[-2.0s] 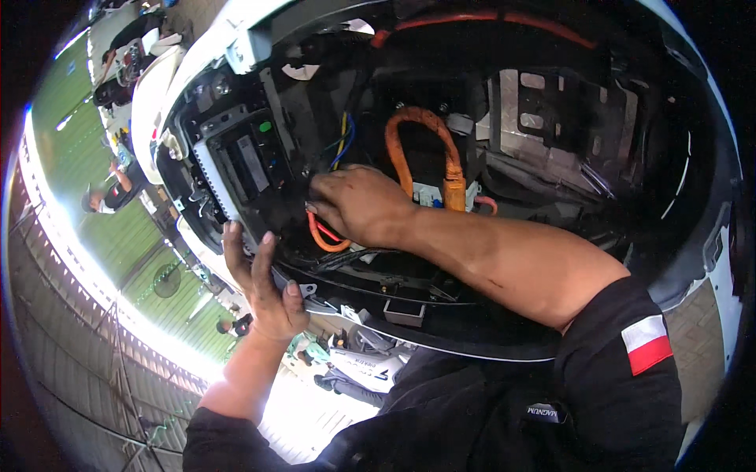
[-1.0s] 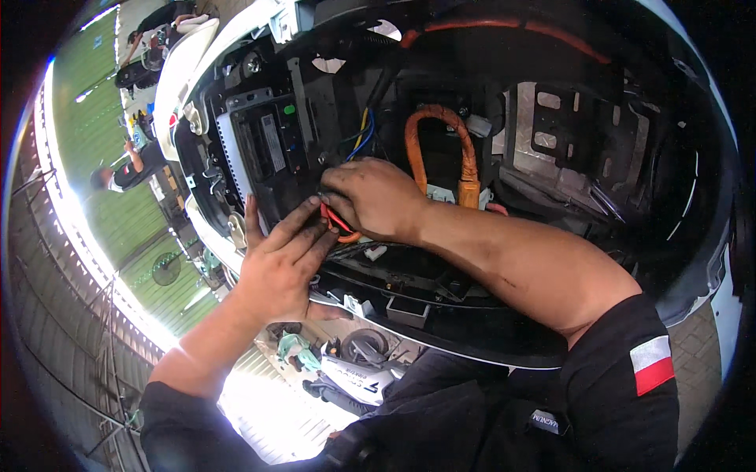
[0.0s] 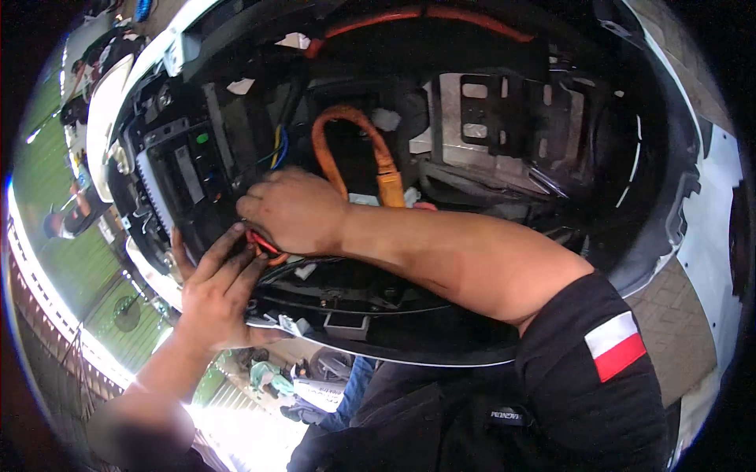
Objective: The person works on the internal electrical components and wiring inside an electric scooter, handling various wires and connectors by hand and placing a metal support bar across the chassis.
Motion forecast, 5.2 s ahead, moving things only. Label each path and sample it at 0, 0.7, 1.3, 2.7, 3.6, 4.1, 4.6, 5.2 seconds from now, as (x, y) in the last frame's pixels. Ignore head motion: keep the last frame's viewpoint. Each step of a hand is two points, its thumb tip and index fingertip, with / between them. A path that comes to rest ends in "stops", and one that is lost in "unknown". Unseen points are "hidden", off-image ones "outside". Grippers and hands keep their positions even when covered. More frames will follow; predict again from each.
left hand: (290, 328)/(260, 256) (291, 327)/(259, 254) (294, 331)/(265, 251) (276, 320)/(260, 250) (276, 319)/(259, 248) (277, 318)/(251, 248) (277, 305)/(254, 240) (271, 301)/(250, 243)
right hand: (256, 231)/(255, 215) (258, 231)/(256, 215) (260, 232)/(258, 213) (238, 231)/(237, 215) (239, 229)/(238, 213) (248, 230)/(247, 216) outside/(459, 424) (610, 225)/(621, 217)

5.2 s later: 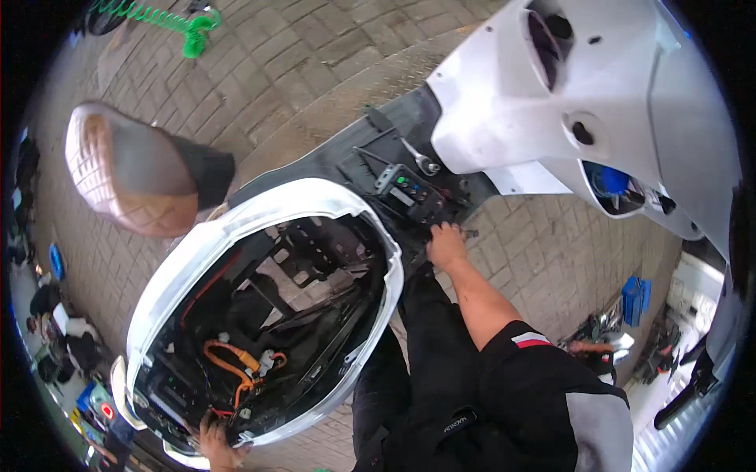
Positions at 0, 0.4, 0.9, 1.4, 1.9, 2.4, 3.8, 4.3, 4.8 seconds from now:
black T-handle socket wrench: hidden hidden (311, 294) (251, 370) (259, 368) (260, 367) (260, 363) (251, 366) (259, 359)
right hand: (430, 243)/(436, 229) (471, 240)/(468, 223) (403, 324)/(399, 300) (287, 352)/(290, 339) (294, 349)/(293, 338) (295, 347)/(293, 337) (299, 328)/(293, 326) (279, 319)/(269, 283) (311, 324)/(286, 306)

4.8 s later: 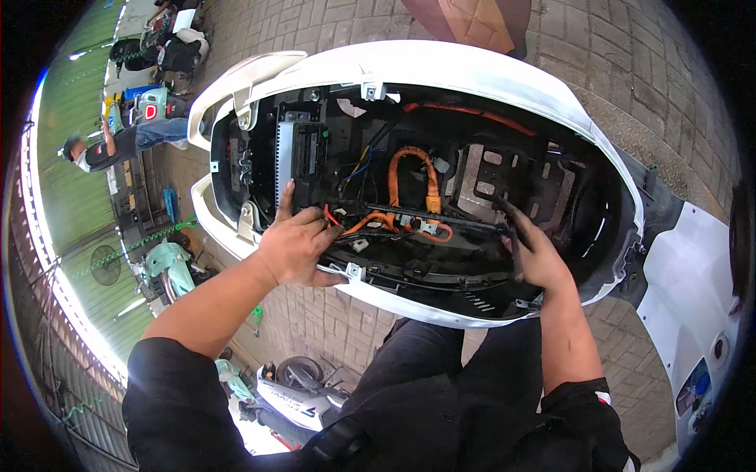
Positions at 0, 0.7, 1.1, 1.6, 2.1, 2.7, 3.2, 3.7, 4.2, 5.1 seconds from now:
right hand: (509, 243)/(501, 207) (512, 214)/(514, 195) (511, 231)/(496, 223) (508, 224)/(509, 200) (505, 228)/(501, 225) (509, 229)/(510, 222) (512, 227)/(501, 218) (506, 229)/(506, 214) (508, 233)/(507, 219) (504, 236)/(505, 225)

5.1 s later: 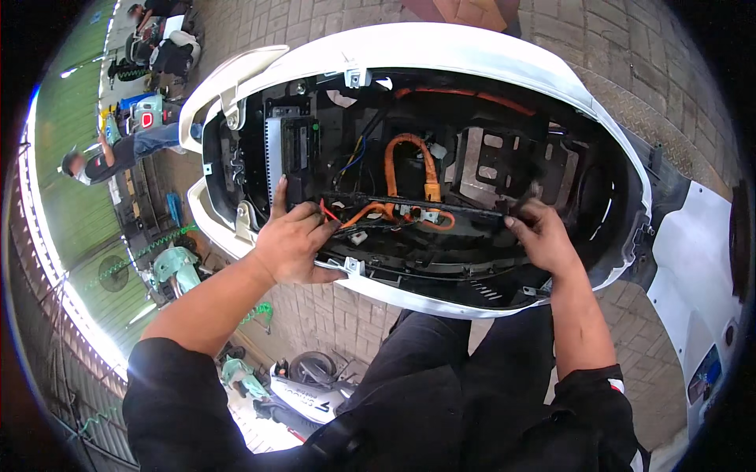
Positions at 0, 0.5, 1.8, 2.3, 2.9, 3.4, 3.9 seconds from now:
right hand: (509, 221)/(509, 210) (512, 224)/(503, 205) (510, 207)/(511, 189) (514, 219)/(510, 205) (513, 219)/(505, 199) (507, 213)/(506, 200) (515, 228)/(501, 207)

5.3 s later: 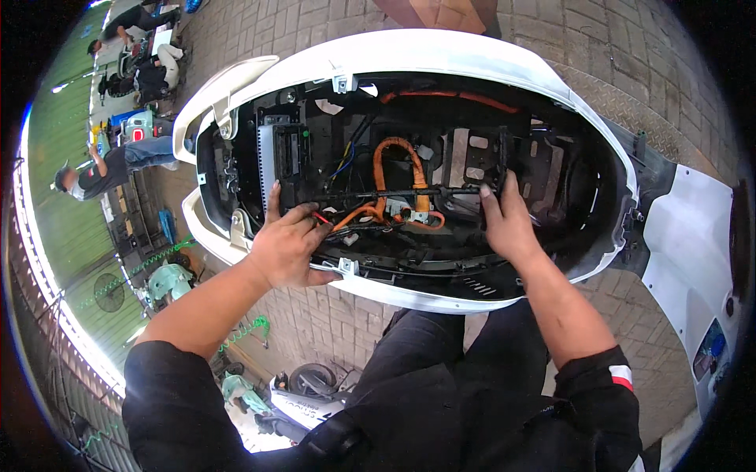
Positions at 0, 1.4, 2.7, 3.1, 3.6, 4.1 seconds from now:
black T-handle socket wrench: (408, 192) (514, 345) (463, 352) (469, 336) stops
black controller box with green sticker: hidden (635, 231) (625, 215) (626, 207) (623, 200) (623, 200)
left hand: (331, 278)/(328, 224) (326, 270)/(322, 218) (486, 338)/(483, 338) (478, 330)/(478, 337) (483, 338)/(480, 334) (491, 352)/(478, 332)
right hand: (486, 189)/(500, 173) (578, 343)/(575, 338) (585, 232)/(622, 213) (583, 214)/(619, 211) (614, 231)/(621, 225) (608, 239)/(608, 238)

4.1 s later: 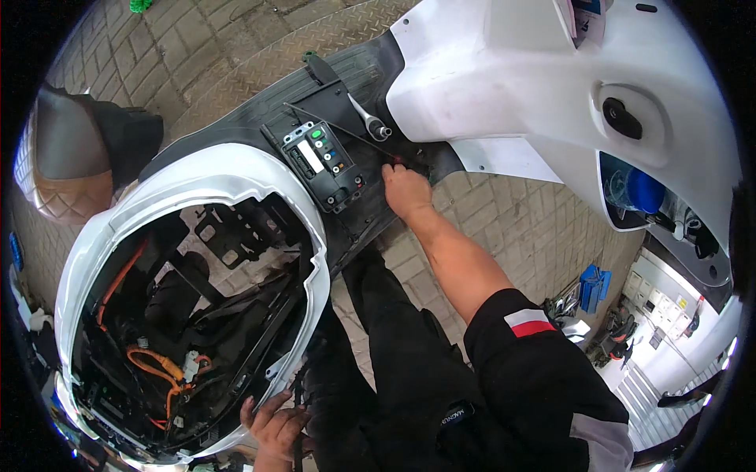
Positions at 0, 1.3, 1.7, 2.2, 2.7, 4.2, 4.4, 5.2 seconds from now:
black T-handle socket wrench: (298, 431) (308, 448) (329, 444) (332, 440) (327, 444) (174, 380) (178, 375) (186, 301)
left hand: (320, 430)/(304, 416) (328, 428)/(308, 409) (336, 420)/(315, 400) (338, 418)/(318, 398) (336, 422)/(320, 397) (138, 378)/(173, 366) (151, 366)/(182, 356) (126, 393)/(121, 390)
right hand: (390, 177)/(392, 174) (422, 149)/(430, 144) (425, 144)/(437, 139) (470, 183)/(458, 184) (418, 266)/(397, 245) (223, 351)/(213, 325) (232, 344)/(232, 322) (237, 267)/(231, 263)

